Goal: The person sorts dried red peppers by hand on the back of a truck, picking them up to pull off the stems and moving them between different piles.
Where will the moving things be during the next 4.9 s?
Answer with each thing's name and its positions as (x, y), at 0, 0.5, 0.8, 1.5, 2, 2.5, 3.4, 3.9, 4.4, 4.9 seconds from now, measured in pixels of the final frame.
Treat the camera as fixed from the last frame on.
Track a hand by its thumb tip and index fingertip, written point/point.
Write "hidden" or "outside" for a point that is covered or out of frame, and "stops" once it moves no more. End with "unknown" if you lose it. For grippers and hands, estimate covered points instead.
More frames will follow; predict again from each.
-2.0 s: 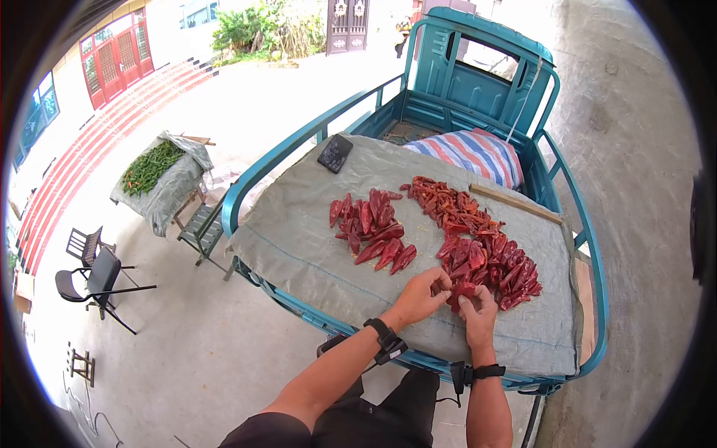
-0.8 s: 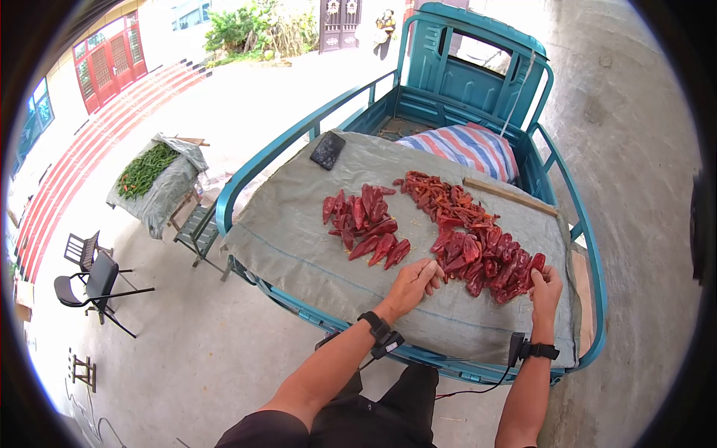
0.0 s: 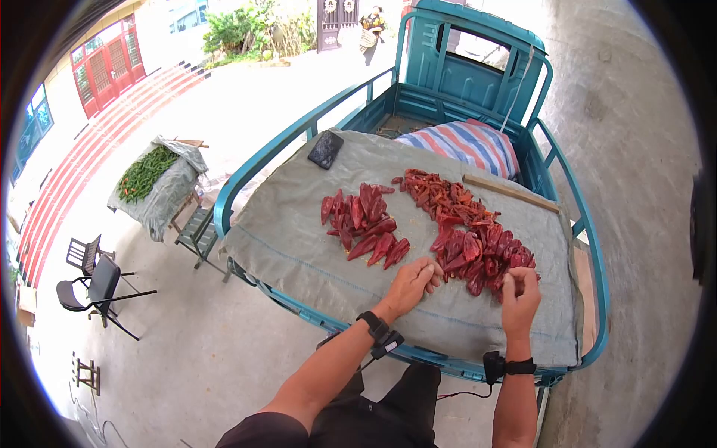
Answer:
right hand: (509, 276)/(511, 275) (447, 309)/(452, 308) (449, 310)/(453, 309) (523, 267)/(531, 248) (519, 270)/(519, 265) (472, 315)/(473, 314) (475, 315)/(477, 313) stops

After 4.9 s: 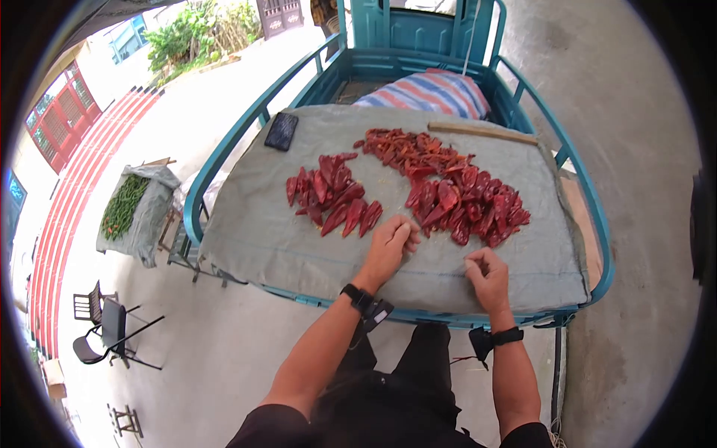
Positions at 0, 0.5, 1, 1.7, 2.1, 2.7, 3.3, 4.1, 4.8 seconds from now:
small bunch of dried red peppers: (362, 216) (362, 216) (369, 212) (382, 208) (368, 188) (428, 154) (445, 163) (450, 201) (402, 208)
left hand: (406, 224)/(417, 229) (365, 208)/(351, 201) (377, 222)/(356, 204) (381, 220)/(373, 202) (367, 190)/(368, 189) (435, 156)/(432, 158) (444, 157)/(452, 153) (439, 187)/(448, 180) (403, 206)/(409, 204)
right hand: (467, 262)/(468, 262) (469, 262)/(469, 264) (468, 263)/(470, 264) (468, 263)/(469, 265) (468, 263)/(470, 265) (468, 262)/(469, 264) (469, 262)/(471, 263) (478, 225)/(496, 200) (467, 226)/(471, 211)

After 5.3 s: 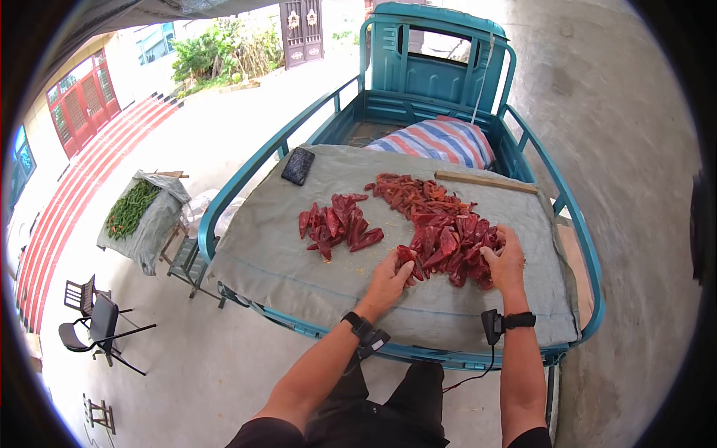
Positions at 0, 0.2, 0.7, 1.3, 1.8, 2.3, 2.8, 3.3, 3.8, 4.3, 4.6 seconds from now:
small bunch of dried red peppers: (409, 260) (409, 259) (409, 262) (408, 263) (417, 271) (424, 281) (428, 281) (453, 269) (508, 231) (500, 236) (500, 236)
left hand: (411, 262)/(415, 255) (411, 260)/(414, 257) (408, 257)/(410, 270) (404, 258)/(416, 261) (417, 270)/(409, 264) (423, 277)/(417, 273) (423, 281)/(420, 274) (416, 268)/(414, 269) (415, 267)/(413, 268) stops
right hand: (485, 249)/(498, 226) (480, 247)/(491, 229) (432, 274)/(440, 259) (435, 280)/(443, 265) (438, 280)/(440, 277) (429, 286)/(431, 279) (426, 283)/(435, 283) (454, 269)/(458, 272) (508, 222)/(512, 229) (503, 234)/(505, 235) (433, 292)/(435, 288)

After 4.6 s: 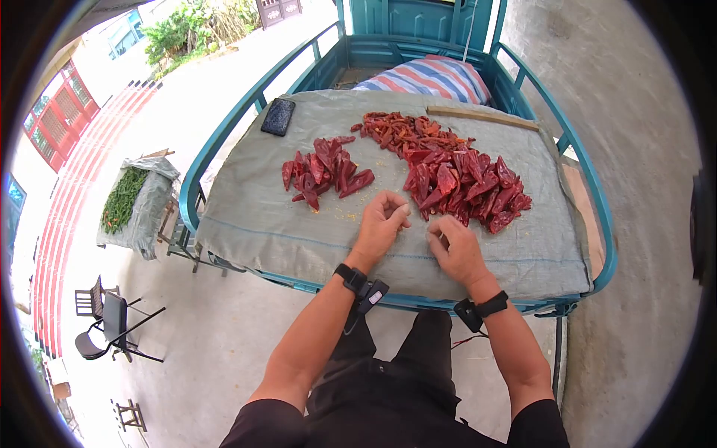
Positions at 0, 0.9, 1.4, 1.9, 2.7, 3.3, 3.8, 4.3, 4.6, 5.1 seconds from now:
small bunch of dark red peppers: (356, 183) (362, 178) (377, 191) (398, 207) (401, 219) (402, 225) (395, 215) (387, 209) stops
left hand: (407, 207)/(404, 206) (367, 189)/(351, 166) (380, 203)/(370, 181) (399, 220)/(393, 189) (401, 235)/(397, 195) (397, 238)/(398, 211) (393, 227)/(386, 202) (389, 219)/(377, 197) stops

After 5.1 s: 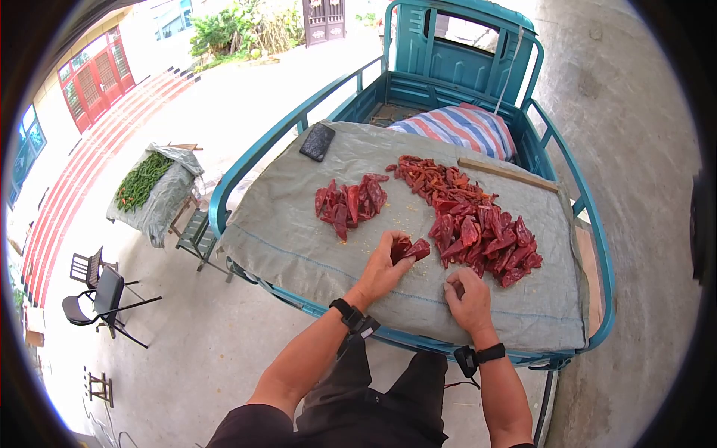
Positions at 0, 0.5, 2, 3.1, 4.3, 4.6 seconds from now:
small bunch of dark red peppers: (410, 250) (410, 249) (432, 259) (425, 253) (424, 248) (437, 250)
left hand: (412, 260)/(404, 239) (413, 260)/(406, 239) (428, 264)/(426, 250) (425, 259)/(419, 248) (428, 256)/(432, 239) (432, 264)/(435, 244)
right hand: (449, 287)/(453, 284) (449, 287)/(453, 283) (440, 270)/(446, 263) (480, 265)/(495, 258) (460, 249)/(467, 246) (435, 252)/(445, 249)

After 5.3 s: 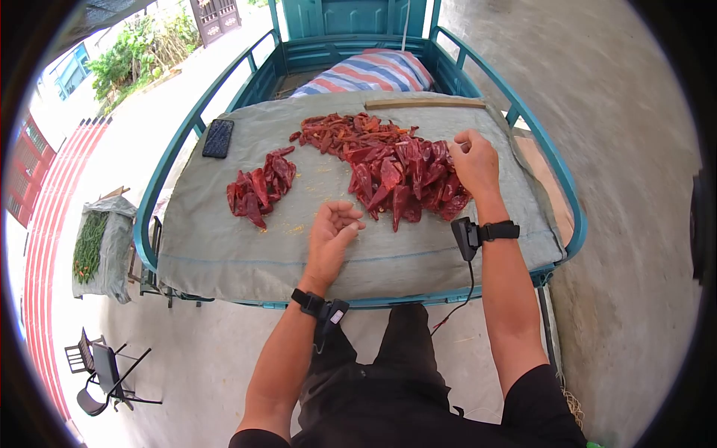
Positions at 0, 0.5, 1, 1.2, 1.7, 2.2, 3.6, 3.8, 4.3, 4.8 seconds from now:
small bunch of glossy red peppers: (258, 187) (258, 187) (257, 185) (256, 181) (261, 188) (265, 189) (374, 211) (378, 212) (384, 219) (391, 218)
left hand: (356, 225)/(350, 206) (353, 223)/(351, 207) (264, 189)/(242, 181) (267, 185)/(232, 173) (275, 201)/(269, 175) (279, 199)/(276, 187) (365, 218)/(374, 211) (365, 217)/(372, 210) (365, 226)/(367, 210) (374, 248)/(370, 202)
right hand: (451, 144)/(458, 143) (372, 232)/(374, 230) (377, 235)/(379, 233) (376, 235)/(380, 234) (375, 235)/(378, 233) (374, 236)/(378, 234) (373, 234)/(377, 218) (377, 232)/(381, 220) stops

